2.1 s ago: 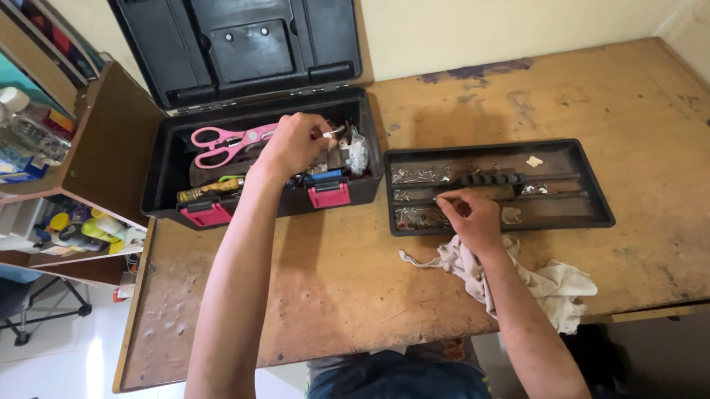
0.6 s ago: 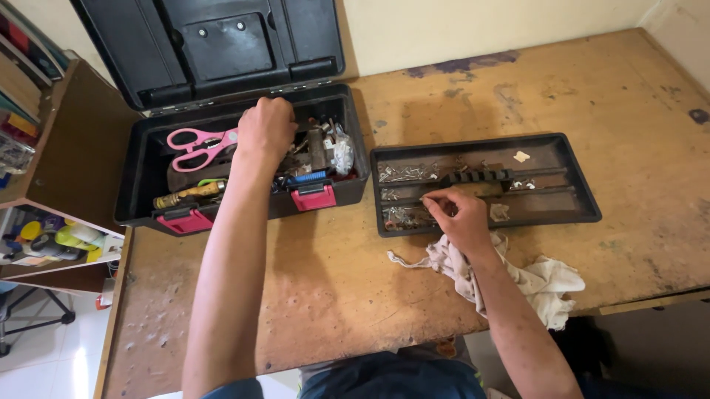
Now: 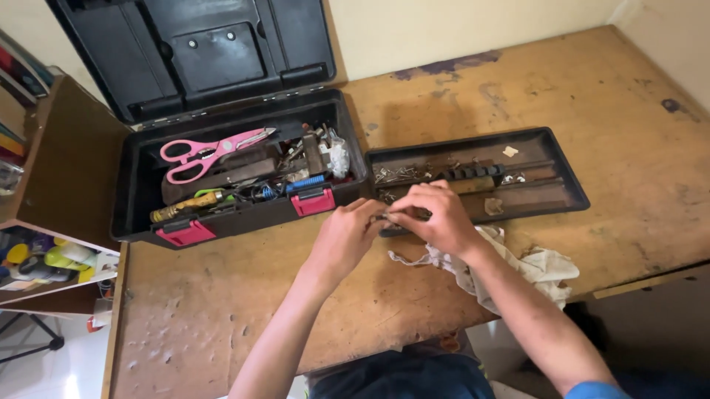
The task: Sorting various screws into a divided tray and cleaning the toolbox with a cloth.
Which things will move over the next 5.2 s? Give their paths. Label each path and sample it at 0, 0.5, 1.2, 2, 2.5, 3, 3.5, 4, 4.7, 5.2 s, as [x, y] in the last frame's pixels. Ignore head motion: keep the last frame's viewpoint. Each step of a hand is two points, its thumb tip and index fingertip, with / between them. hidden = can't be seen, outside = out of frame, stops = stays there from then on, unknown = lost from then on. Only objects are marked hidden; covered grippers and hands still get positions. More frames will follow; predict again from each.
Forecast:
left hand: [386, 226]/[388, 211] [318, 176]/[316, 181] [306, 161]/[305, 161] [307, 162]/[303, 163] [305, 161]/[301, 163] [321, 166]/[324, 161] [431, 225]/[433, 218] [435, 230]/[431, 214] [435, 239]/[432, 216] [433, 238]/[432, 216]
right hand: [387, 218]/[389, 213] [353, 182]/[353, 173] [378, 193]/[383, 189] [386, 193]/[389, 190] [426, 165]/[425, 164] [507, 181]/[508, 170] [500, 176]/[501, 166] [513, 177]/[512, 171] [514, 179]/[512, 172] [518, 183]/[513, 179]

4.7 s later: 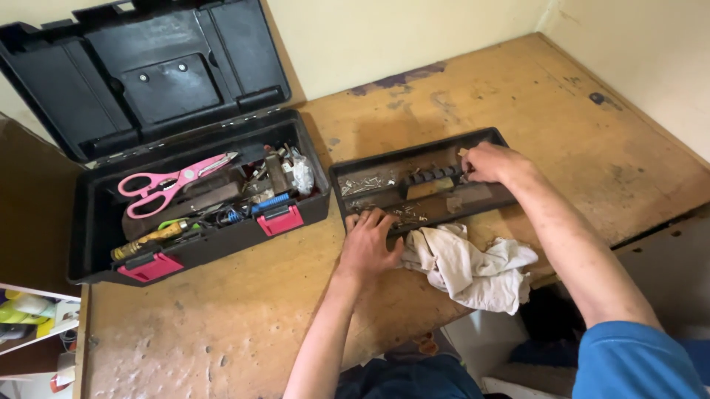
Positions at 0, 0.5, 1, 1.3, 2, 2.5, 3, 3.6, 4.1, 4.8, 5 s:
small white clips with nails: [465, 176] [465, 178] [466, 151] [376, 157] [295, 156] [302, 163] [302, 168] hidden hidden hidden hidden
left hand: [402, 244]/[396, 222] [399, 243]/[396, 222] [400, 217]/[401, 203] [382, 169]/[366, 146] [247, 181]/[249, 178] [247, 177]/[242, 173] [246, 175]/[246, 169] [275, 230]/[280, 225] [372, 244]/[369, 236] [362, 249]/[368, 235] [362, 249]/[368, 235]
right hand: [470, 179]/[466, 172] [473, 182]/[468, 179] [475, 163]/[470, 155] [379, 163]/[377, 154] [298, 163]/[296, 157] [308, 169]/[305, 165] [303, 177]/[304, 173] [357, 157]/[354, 156] [481, 174]/[483, 172] [479, 176]/[477, 168] [481, 170]/[480, 163]

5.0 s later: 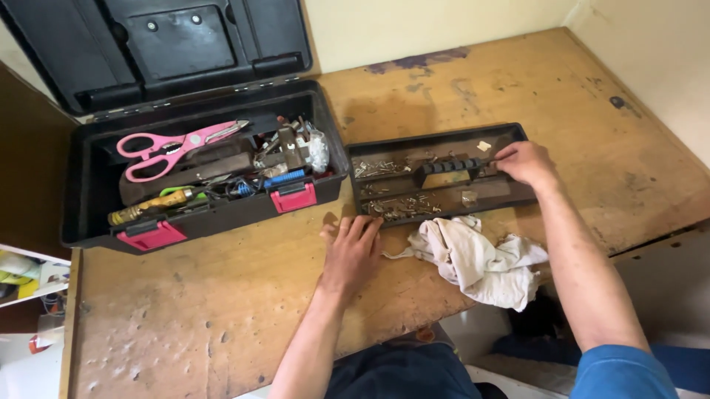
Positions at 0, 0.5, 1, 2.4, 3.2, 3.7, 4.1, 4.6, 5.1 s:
small white clip with nail: hidden hidden hidden hidden hidden [391, 113] [306, 104] [288, 118] [300, 128]
left hand: [376, 236]/[382, 222] [373, 209]/[381, 194] [282, 163]/[281, 141] [261, 170]/[256, 157] [337, 177]/[349, 167] [392, 138]/[375, 132] [312, 124]/[311, 119] [256, 147]/[256, 145] [255, 150]/[253, 153]
right hand: [498, 166]/[497, 158] [369, 138]/[369, 124] [274, 149]/[275, 136] [390, 170]/[397, 162] [388, 162]/[392, 156] [391, 119]/[390, 113] [308, 111]/[306, 102] [292, 127]/[290, 115] [303, 132]/[300, 129]

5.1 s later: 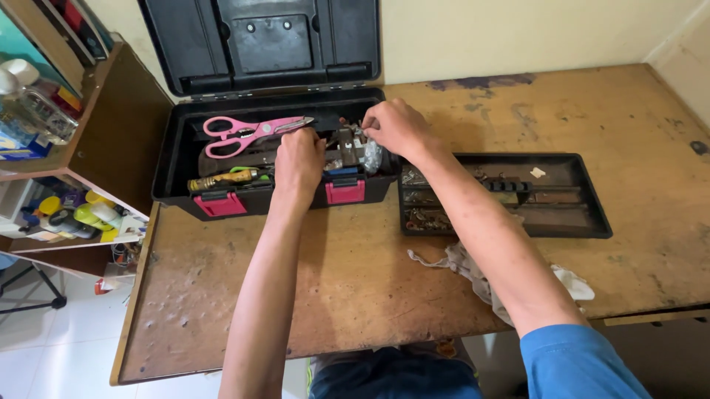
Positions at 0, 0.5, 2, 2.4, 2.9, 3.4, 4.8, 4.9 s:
small white clip with nail: hidden hidden hidden hidden hidden [434, 154] [345, 118] [344, 116]
left hand: [321, 145]/[319, 147] [337, 145]/[335, 148] [337, 152]/[328, 152] [339, 153]/[329, 152] [335, 153]/[327, 155] [336, 157]/[328, 154] [349, 141]/[340, 124] [350, 143]/[342, 126]
right hand: [365, 135]/[363, 132] [376, 122]/[375, 122] [414, 181]/[422, 172] [416, 177]/[423, 172] [424, 178]/[433, 172] [437, 163]/[441, 157] [343, 128]/[348, 121] [341, 128]/[347, 120]

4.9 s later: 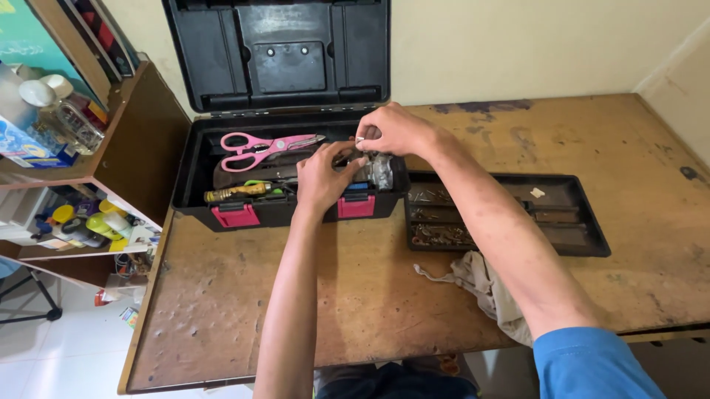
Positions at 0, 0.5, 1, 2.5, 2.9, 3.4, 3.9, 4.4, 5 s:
small metal screw: hidden hidden hidden hidden hidden hidden [392, 140] [354, 151] [349, 153]
left hand: [366, 164]/[357, 148] [357, 163]/[354, 155] [358, 169]/[357, 164] [435, 236]/[432, 233] [435, 236]/[432, 233] [438, 235]/[444, 223] [396, 170]/[394, 147] [360, 166]/[353, 151] [351, 164]/[347, 160]
right hand: [357, 149]/[362, 142] [361, 152]/[358, 138] [431, 142]/[434, 155] [448, 202]/[458, 191] [451, 204]/[457, 194] [454, 176]/[452, 165] [392, 148]/[390, 134] [357, 156]/[351, 142] [357, 155]/[349, 140]

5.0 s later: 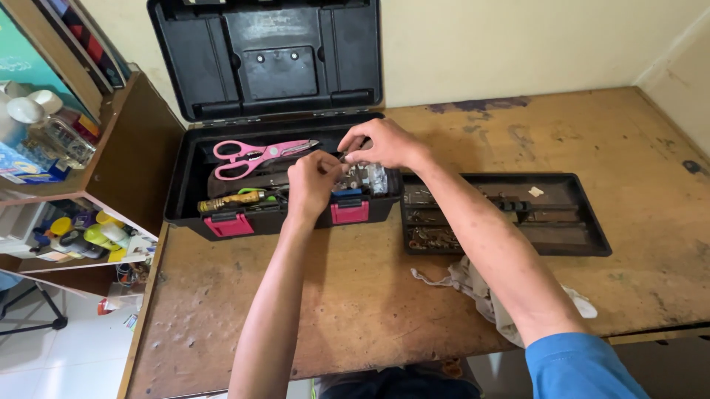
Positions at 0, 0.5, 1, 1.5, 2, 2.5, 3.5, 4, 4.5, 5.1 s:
black divided tray: [501, 213] [501, 213] [501, 213] [501, 213] [501, 213] [508, 215] [562, 176] [562, 144] [367, 137] [321, 154]
left hand: [344, 171]/[340, 167] [321, 172]/[320, 171] [314, 184]/[312, 182] [314, 190]/[310, 187] [339, 210]/[326, 197] [352, 225]/[334, 202] [353, 215]/[342, 212] [377, 207]/[362, 210] [228, 162]/[230, 169] [204, 177]/[211, 201]
right hand: [349, 161]/[341, 147] [333, 156]/[326, 146] [334, 157]/[328, 152] [330, 148]/[326, 149] [422, 159]/[420, 158] [499, 215]/[503, 201] [549, 170]/[559, 167] [536, 142]/[555, 145] [338, 140]/[367, 134] [303, 145]/[312, 134]

